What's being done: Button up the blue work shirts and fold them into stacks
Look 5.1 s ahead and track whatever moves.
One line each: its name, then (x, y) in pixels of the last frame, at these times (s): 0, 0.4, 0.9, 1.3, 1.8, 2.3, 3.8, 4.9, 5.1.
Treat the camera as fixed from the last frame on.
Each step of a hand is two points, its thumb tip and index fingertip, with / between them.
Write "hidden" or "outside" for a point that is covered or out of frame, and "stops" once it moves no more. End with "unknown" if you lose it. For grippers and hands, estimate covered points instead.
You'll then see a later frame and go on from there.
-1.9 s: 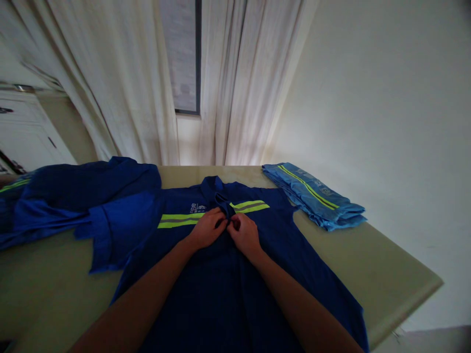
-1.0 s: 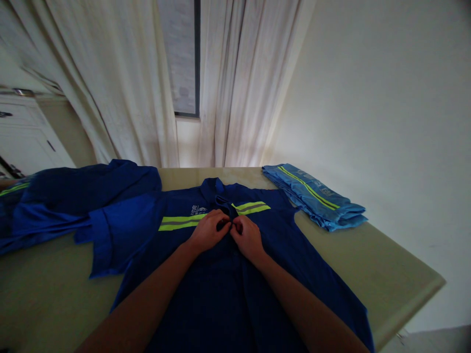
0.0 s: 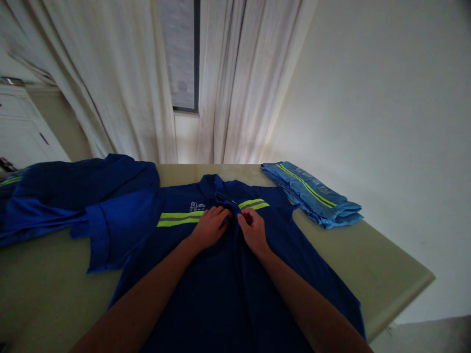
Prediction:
dark blue work shirt with yellow stripes: (232, 251) (230, 248) (231, 245) (233, 241) (233, 242) (233, 242) (233, 233) stops
left hand: (225, 224)/(230, 220) (223, 216)/(226, 218) (230, 218)/(231, 219) (236, 224)/(232, 230) (232, 226)/(230, 231) (235, 227)/(232, 233) (236, 244)/(233, 245) (236, 242)/(236, 241) (235, 240)/(236, 240)
right hand: (239, 213)/(238, 215) (226, 241)/(232, 237) (236, 230)/(235, 231) (235, 232)/(237, 234) (237, 230)/(237, 232) (240, 229)/(241, 228) (244, 242)/(241, 241) stops

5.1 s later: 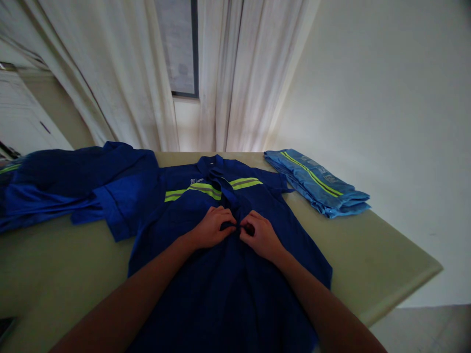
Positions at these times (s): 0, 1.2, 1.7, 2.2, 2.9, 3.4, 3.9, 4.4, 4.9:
dark blue work shirt with yellow stripes: (231, 223) (225, 216) stops
left hand: (234, 228)/(235, 228) (227, 221)/(229, 224) (235, 227)/(232, 233) (239, 220)/(234, 228) (235, 226)/(230, 234) (231, 230)/(231, 230) (231, 227)/(231, 231) (230, 231)/(230, 234) (235, 228)/(234, 233)
right hand: (242, 230)/(240, 229) (247, 236)/(241, 231) (243, 241)/(233, 235) (232, 239)/(236, 237) (242, 232)/(243, 235) (241, 233)/(241, 235) (239, 234)/(239, 231) (241, 232)/(242, 233) (244, 226)/(243, 226)

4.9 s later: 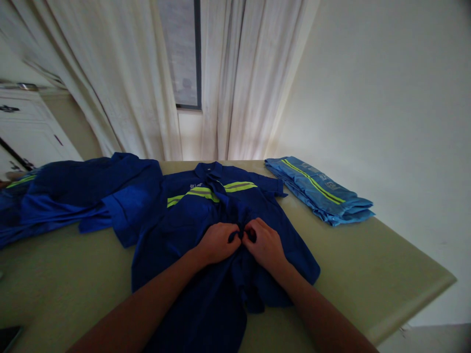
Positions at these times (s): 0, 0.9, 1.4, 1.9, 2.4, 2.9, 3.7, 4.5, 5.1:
left hand: (236, 236)/(236, 241) (233, 238)/(234, 241) (222, 240)/(228, 240) (251, 252)/(248, 250) (242, 236)/(241, 236) (240, 235)/(239, 232) (240, 240)/(237, 241) (243, 231)/(238, 240) (247, 229)/(238, 239)
right hand: (245, 234)/(245, 234) (241, 239)/(240, 240) (253, 226)/(253, 230) (259, 216)/(261, 216) (248, 236)/(247, 228) (245, 237)/(244, 227) (244, 230)/(245, 237) (251, 237)/(248, 237) (248, 227)/(251, 237)

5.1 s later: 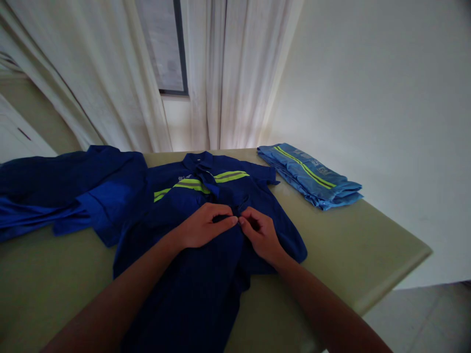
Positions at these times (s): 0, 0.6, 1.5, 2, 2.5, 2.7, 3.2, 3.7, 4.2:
dark blue work shirt with yellow stripes: (213, 213) (215, 214) (207, 234) (206, 225) (210, 261) (215, 255) (212, 229) (215, 227) (218, 228)
left hand: (237, 220)/(228, 230) (229, 241)/(222, 245) (228, 278)/(223, 276) outside/(196, 336) outside/(177, 309) (202, 229)/(203, 212) (199, 193)/(192, 182) (204, 193)/(207, 187) (213, 200)/(212, 195)
right hand: (238, 218)/(242, 227) (231, 235)/(234, 240) (238, 261)/(242, 275) (277, 273)/(276, 255) (303, 293)/(306, 303) (252, 219)/(251, 206) (217, 180)/(224, 182) (224, 199)/(225, 186) (234, 207)/(235, 191)

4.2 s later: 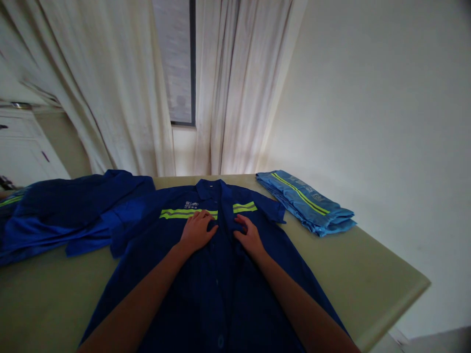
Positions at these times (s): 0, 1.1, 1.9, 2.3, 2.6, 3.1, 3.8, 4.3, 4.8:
left hand: (215, 223)/(214, 218) (213, 212)/(214, 214) (216, 214)/(217, 214) (215, 216)/(217, 215) (217, 214)/(218, 214) (216, 213)/(217, 212) (216, 220)/(221, 216) (215, 223)/(221, 218) (216, 217)/(219, 216)
right hand: (234, 231)/(236, 215) (227, 213)/(222, 209) (222, 214)/(219, 212) (221, 218)/(216, 212) (221, 216)/(216, 213) (220, 219)/(217, 214) (225, 218)/(223, 214) (224, 216)/(221, 214) (221, 216)/(218, 215)

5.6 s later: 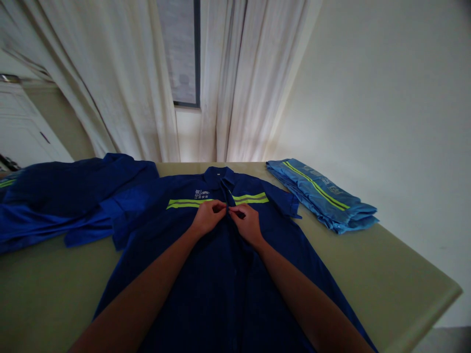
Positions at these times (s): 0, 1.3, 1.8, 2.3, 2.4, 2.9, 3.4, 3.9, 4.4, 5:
left hand: (226, 209)/(227, 208) (228, 208)/(225, 205) (227, 207)/(227, 202) (222, 207)/(226, 205) (221, 206)/(225, 202) (228, 232)/(230, 231) (230, 232)/(235, 227) (230, 228)/(233, 228) (231, 231)/(233, 233) (231, 230)/(232, 232)
right hand: (230, 211)/(228, 210) (230, 211)/(227, 211) (229, 213)/(229, 207) (227, 223)/(228, 215) (232, 231)/(229, 217) (245, 225)/(244, 219) (245, 226)/(242, 215) (235, 229)/(233, 227) stops

